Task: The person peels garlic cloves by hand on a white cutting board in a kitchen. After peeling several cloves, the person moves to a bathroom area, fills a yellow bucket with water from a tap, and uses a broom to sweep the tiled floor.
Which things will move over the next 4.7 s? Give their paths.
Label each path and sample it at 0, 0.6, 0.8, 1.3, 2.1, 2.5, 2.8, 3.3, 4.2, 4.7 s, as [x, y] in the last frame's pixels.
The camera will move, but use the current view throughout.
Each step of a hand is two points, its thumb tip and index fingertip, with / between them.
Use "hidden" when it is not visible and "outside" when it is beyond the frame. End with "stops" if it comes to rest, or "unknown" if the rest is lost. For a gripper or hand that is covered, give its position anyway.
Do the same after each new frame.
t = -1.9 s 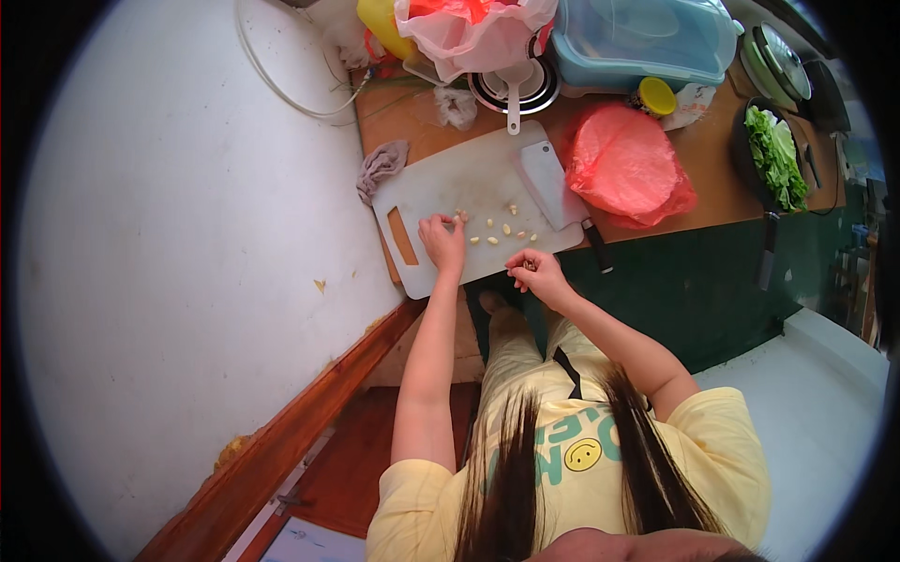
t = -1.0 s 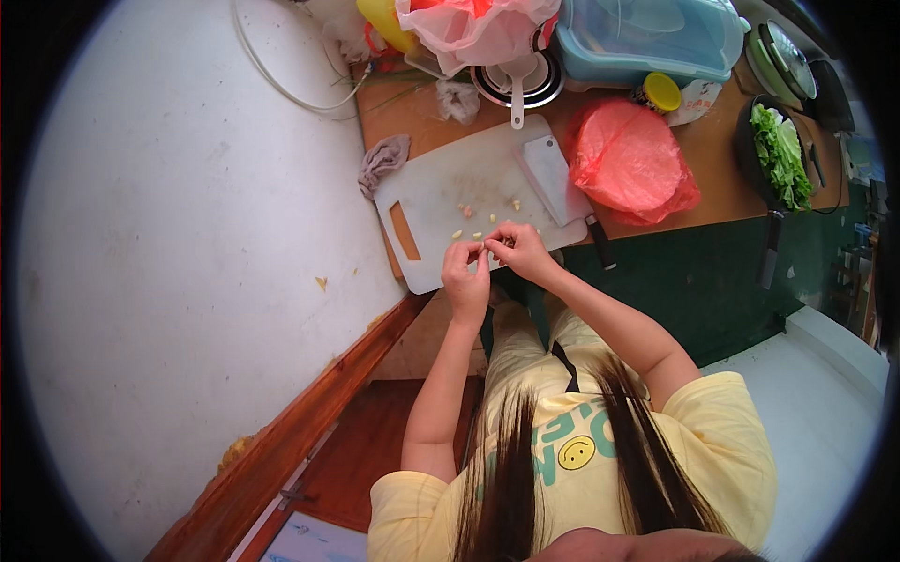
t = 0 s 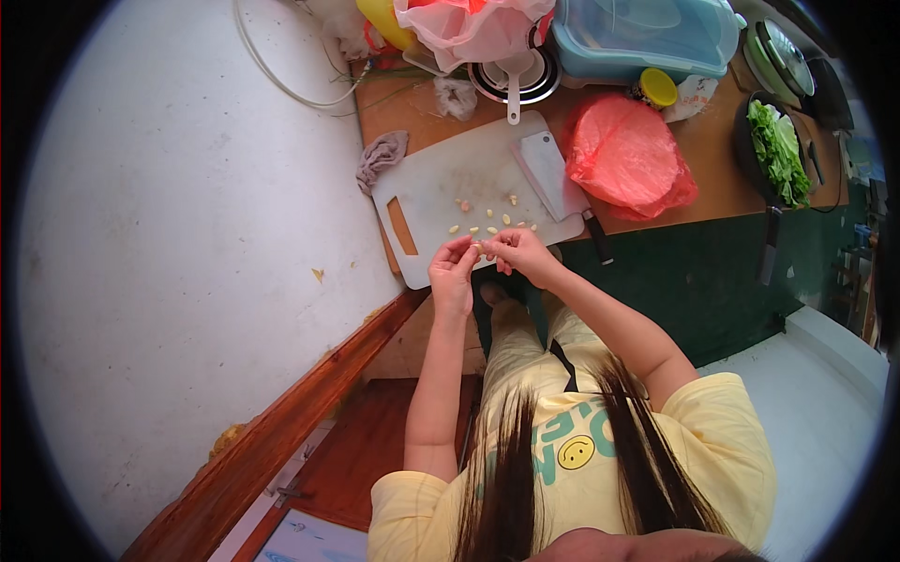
garlic clove: [478, 249] [488, 252] [489, 252] [487, 248] [492, 236] [489, 241] [492, 240] [493, 243] [487, 237] [494, 249]
left hand: [472, 247]/[468, 239] [487, 255]/[486, 247] [486, 254]/[486, 246] [481, 250]/[480, 240] [480, 237]/[481, 233] [487, 241]/[484, 237] [488, 245]/[486, 242] [486, 246]/[485, 244] [486, 242]/[483, 232] [491, 250]/[491, 248]
right hand: [488, 245]/[488, 253] [495, 252]/[495, 257] [495, 250]/[496, 255] [493, 250]/[497, 249] [503, 235]/[502, 234] [496, 242]/[497, 242] [493, 244]/[495, 244] [494, 245]/[496, 251] [493, 239]/[499, 244] [498, 251]/[502, 252]

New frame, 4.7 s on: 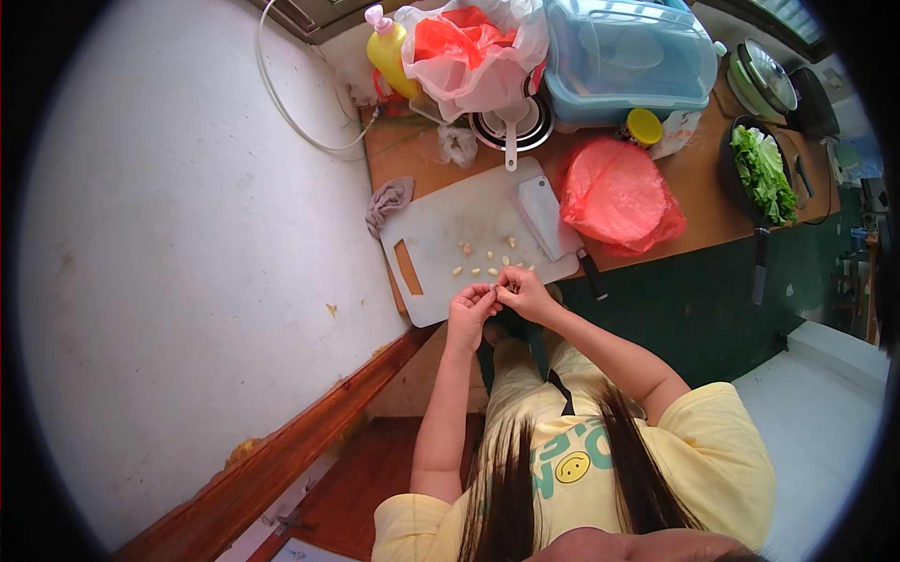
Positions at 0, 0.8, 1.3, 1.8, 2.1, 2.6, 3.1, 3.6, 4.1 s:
garlic clove: [494, 288] [457, 285] hidden hidden hidden [458, 282] stops
garlic clove: [467, 249] [467, 249] [466, 246] [495, 251] [500, 268] [499, 280] [494, 284] [489, 293] [494, 294]
bits of garlic skin: hidden [500, 283] [510, 285] [508, 261] hidden hidden hidden [506, 274] hidden
left hand: [491, 289]/[491, 287] [465, 280]/[465, 280] [468, 248]/[463, 246] [490, 256]/[490, 255] [490, 270]/[491, 270] [491, 280]/[490, 279] [490, 287]/[491, 281] stops
right hand: [497, 290]/[501, 291] [504, 283]/[507, 286] [511, 286]/[517, 290] [518, 262]/[521, 264] [507, 270]/[508, 271] [500, 280]/[503, 282] [494, 286]/[501, 286] [508, 275]/[507, 277] [499, 290]/[499, 291]

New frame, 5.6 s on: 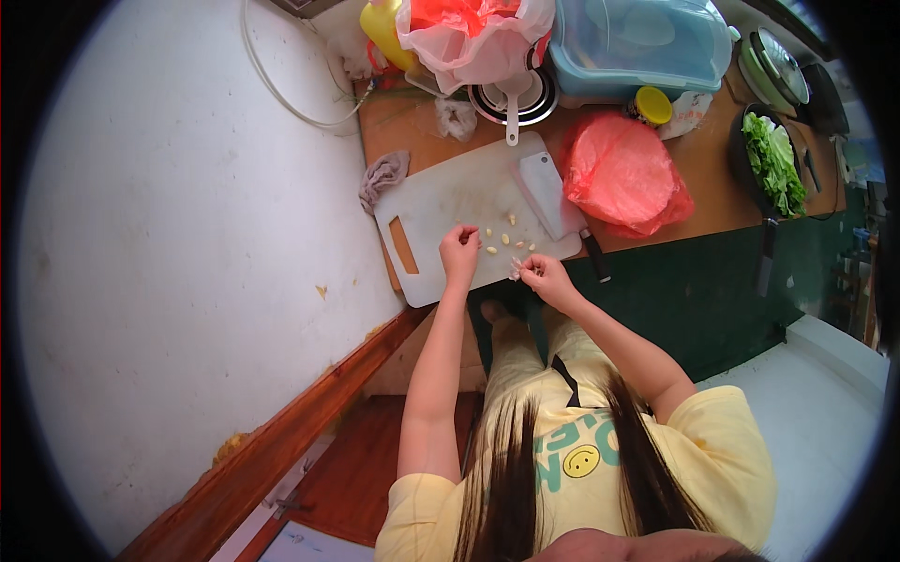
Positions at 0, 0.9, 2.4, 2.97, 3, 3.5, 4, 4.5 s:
bits of garlic skin: [515, 270] [511, 271] [510, 265] [493, 265] [492, 266] [493, 271] [462, 302] [393, 401]
left hand: [477, 232]/[477, 228] [461, 247]/[459, 245] [459, 241]/[459, 232] [487, 265]/[485, 260] [487, 266]/[485, 262] [488, 273]/[486, 270] [465, 308]/[464, 312] [399, 416]/[397, 409]
right hand: [520, 272]/[524, 276] [518, 272]/[520, 273] [515, 265]/[517, 270] [496, 258]/[498, 257] [495, 260]/[497, 259] [496, 270]/[499, 270] [468, 306]/[476, 307] [394, 401]/[401, 402]

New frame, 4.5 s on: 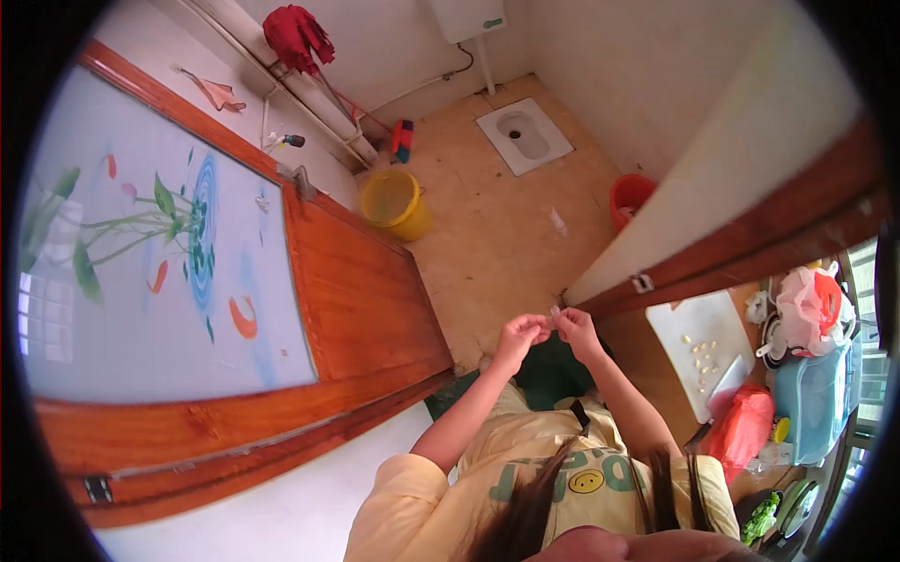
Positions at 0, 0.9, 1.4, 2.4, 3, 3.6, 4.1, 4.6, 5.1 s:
bits of garlic skin: [554, 313] [471, 159] hidden hidden hidden hidden hidden hidden hidden
broom with multicolored bristles: [402, 139] [402, 139] [402, 139] [402, 139] [402, 139] [402, 139] [403, 141] [408, 142] [453, 140]
white tap lever: [270, 140] [275, 131] [277, 128] [273, 125] [274, 122] [275, 114] [272, 123] stops
left hand: [536, 323]/[542, 319] [291, 129]/[273, 126] [280, 135]/[272, 147] [278, 136]/[277, 149] [279, 133]/[278, 146] [282, 126]/[280, 136] [282, 137]/[279, 144] [281, 135]/[279, 143] [321, 160]/[324, 162]
right hand: [556, 315]/[556, 322] [475, 156]/[474, 159] [481, 83]/[481, 84] [328, 175]/[329, 176] [311, 165]/[311, 168] [353, 143]/[352, 144] [353, 71]/[352, 70] [387, 61]/[389, 60] [506, 67]/[513, 64]

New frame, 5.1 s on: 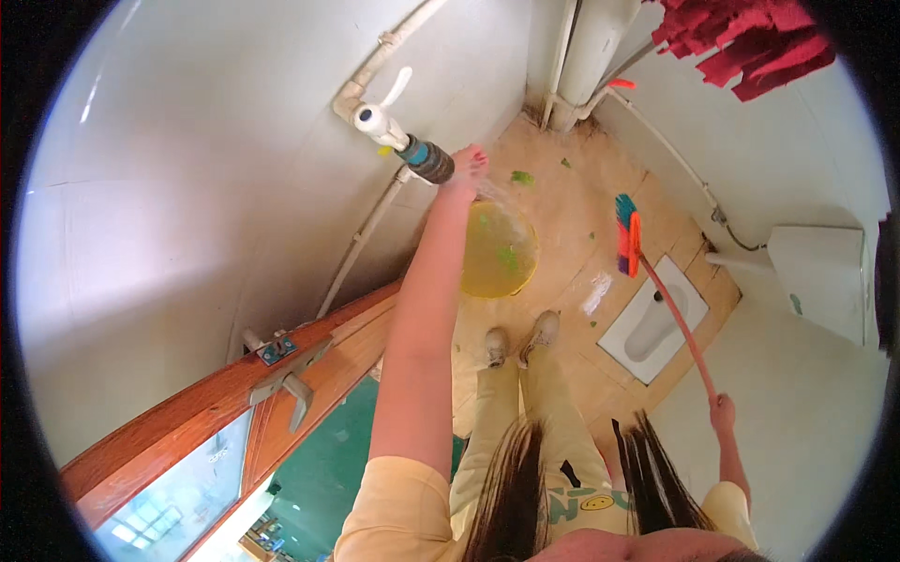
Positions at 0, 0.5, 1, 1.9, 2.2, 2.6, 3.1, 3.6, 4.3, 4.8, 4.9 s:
yellow bucket: [495, 250] [493, 250] [484, 250] [535, 261] [558, 268] [572, 270] [597, 283] [613, 289] [595, 269] [528, 287] [515, 294]
broom with multicolored bristles: [629, 236] [616, 290] [603, 268] [656, 371] [641, 377] [640, 379] [638, 380] [640, 379] [649, 382] [648, 307] [627, 271]
left hand: [473, 145]/[475, 148] [459, 271]/[455, 278] [444, 266]/[445, 268] [501, 277]/[493, 273] [532, 269]/[519, 265] [565, 256]/[544, 250] [605, 282]/[589, 270] [623, 309]/[617, 289] [614, 286]/[609, 266] [493, 281]/[485, 292] [479, 301]/[475, 305]
right hand: [712, 397]/[716, 401] [617, 493]/[628, 491] [591, 483]/[597, 482] [573, 507]/[575, 508] [576, 503]/[576, 506] [573, 503]/[573, 507] [572, 507]/[573, 504] [584, 509]/[598, 500] [605, 511]/[616, 502] [647, 475]/[655, 462] [652, 450]/[659, 435]

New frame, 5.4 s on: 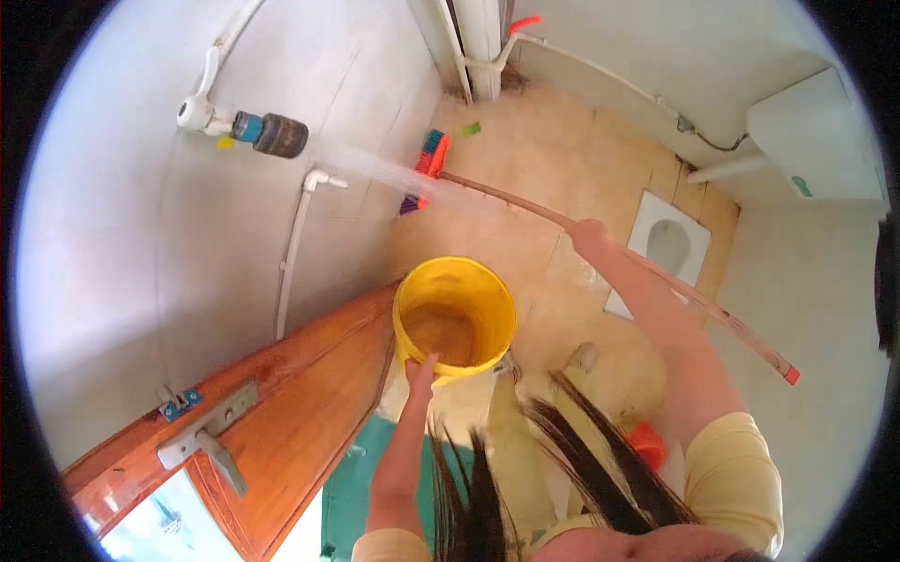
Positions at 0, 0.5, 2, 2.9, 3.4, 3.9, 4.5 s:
yellow bucket: [454, 319] [469, 249] [447, 260] [448, 219] stops
broom with multicolored bristles: [426, 171] [557, 178] [497, 172] [464, 128] [559, 105] [623, 153] [598, 175]
left hand: [435, 355]/[423, 351] [455, 283]/[451, 282] [440, 314]/[439, 309] [588, 209]/[573, 168] [668, 221]/[667, 217] [686, 316]/[680, 317] [706, 337]/[696, 334]
right hand: [574, 236]/[574, 232] [704, 305]/[694, 279] [645, 258]/[639, 244] [646, 187]/[649, 184] [811, 347]/[820, 344] [762, 436]/[767, 424] [770, 475]/[773, 459]

